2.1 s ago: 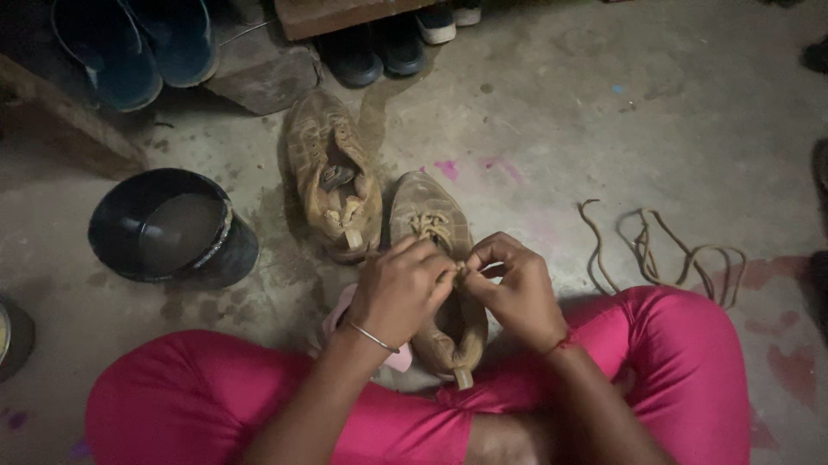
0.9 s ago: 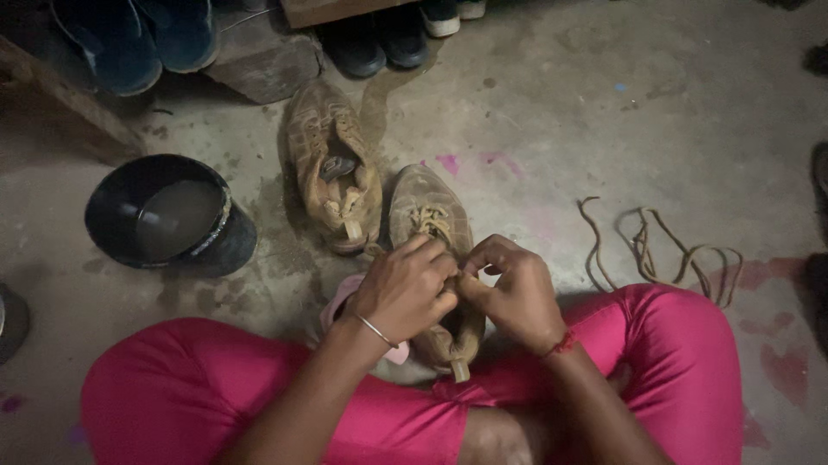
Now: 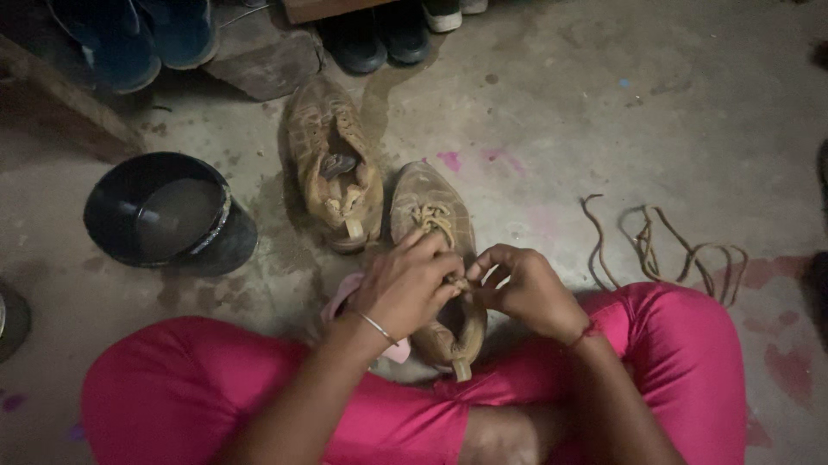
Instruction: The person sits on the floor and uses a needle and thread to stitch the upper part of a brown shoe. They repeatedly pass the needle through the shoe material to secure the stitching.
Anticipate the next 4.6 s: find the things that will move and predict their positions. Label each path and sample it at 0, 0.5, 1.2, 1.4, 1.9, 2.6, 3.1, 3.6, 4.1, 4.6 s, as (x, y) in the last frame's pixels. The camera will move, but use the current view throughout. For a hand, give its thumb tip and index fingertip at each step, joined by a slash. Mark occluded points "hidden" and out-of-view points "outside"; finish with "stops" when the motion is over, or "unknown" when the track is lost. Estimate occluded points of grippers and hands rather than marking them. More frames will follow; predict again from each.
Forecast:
tan knotted shoelace: (462, 282) (457, 259) (456, 251) (457, 252) (458, 252) (451, 246) (451, 257) stops
left hand: (459, 290)/(455, 275) (453, 260)/(452, 253) (450, 258)/(445, 256) (449, 259)/(446, 255) (451, 262)/(447, 257) (448, 254)/(440, 251) (448, 261)/(441, 251) (442, 259)/(427, 242) (438, 262)/(421, 243) (402, 236)/(385, 222)
right hand: (472, 295)/(474, 279) (466, 267)/(462, 263) (464, 260)/(460, 247) (463, 260)/(458, 254) (461, 256)/(458, 253) (459, 264)/(453, 243) (457, 266)/(468, 250) (453, 273)/(456, 262) (443, 280)/(454, 264) (488, 268)/(497, 263)

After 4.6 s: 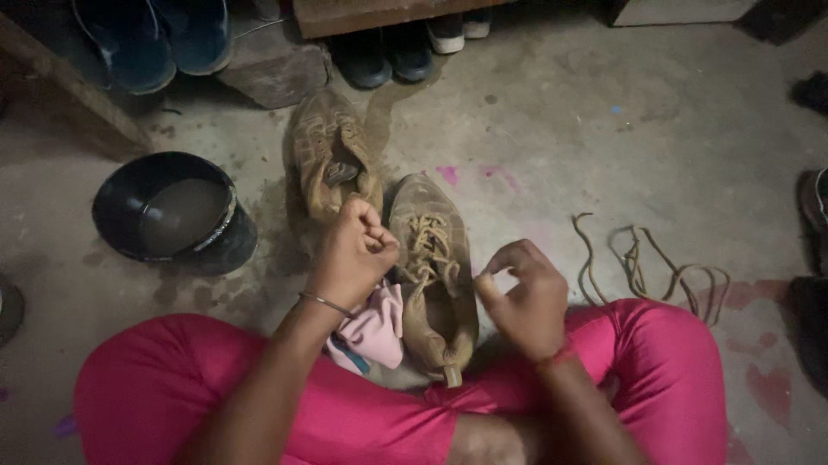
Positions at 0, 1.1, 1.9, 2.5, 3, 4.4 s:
tan knotted shoelace: (437, 264) (454, 277) (454, 271) stops
left hand: (396, 243)/(380, 229) (446, 283)/(446, 270) (447, 275)/(446, 260) (446, 271)/(450, 260) stops
right hand: (478, 277)/(487, 271) (464, 283)/(462, 278) (464, 276)/(458, 270) (461, 271)/(457, 275) stops

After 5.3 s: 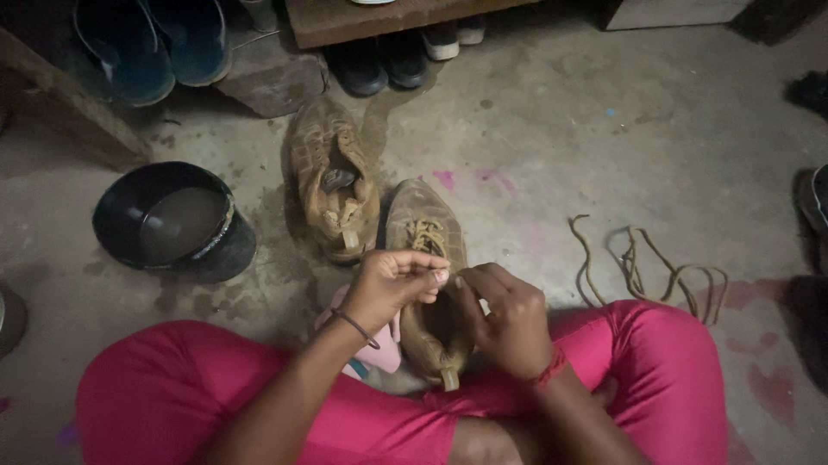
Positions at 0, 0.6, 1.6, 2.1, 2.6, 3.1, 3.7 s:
left hand: (439, 276)/(447, 264) (436, 274)/(439, 261) (442, 283)/(448, 273) (445, 277)/(431, 258) (441, 282)/(437, 260) (440, 281)/(425, 247) (435, 279)/(422, 241)
right hand: (463, 284)/(460, 276) (470, 264)/(456, 283) (462, 282)/(455, 282) (459, 280)/(459, 270) (455, 290)/(460, 280) (441, 294)/(445, 275) (435, 294)/(442, 277)

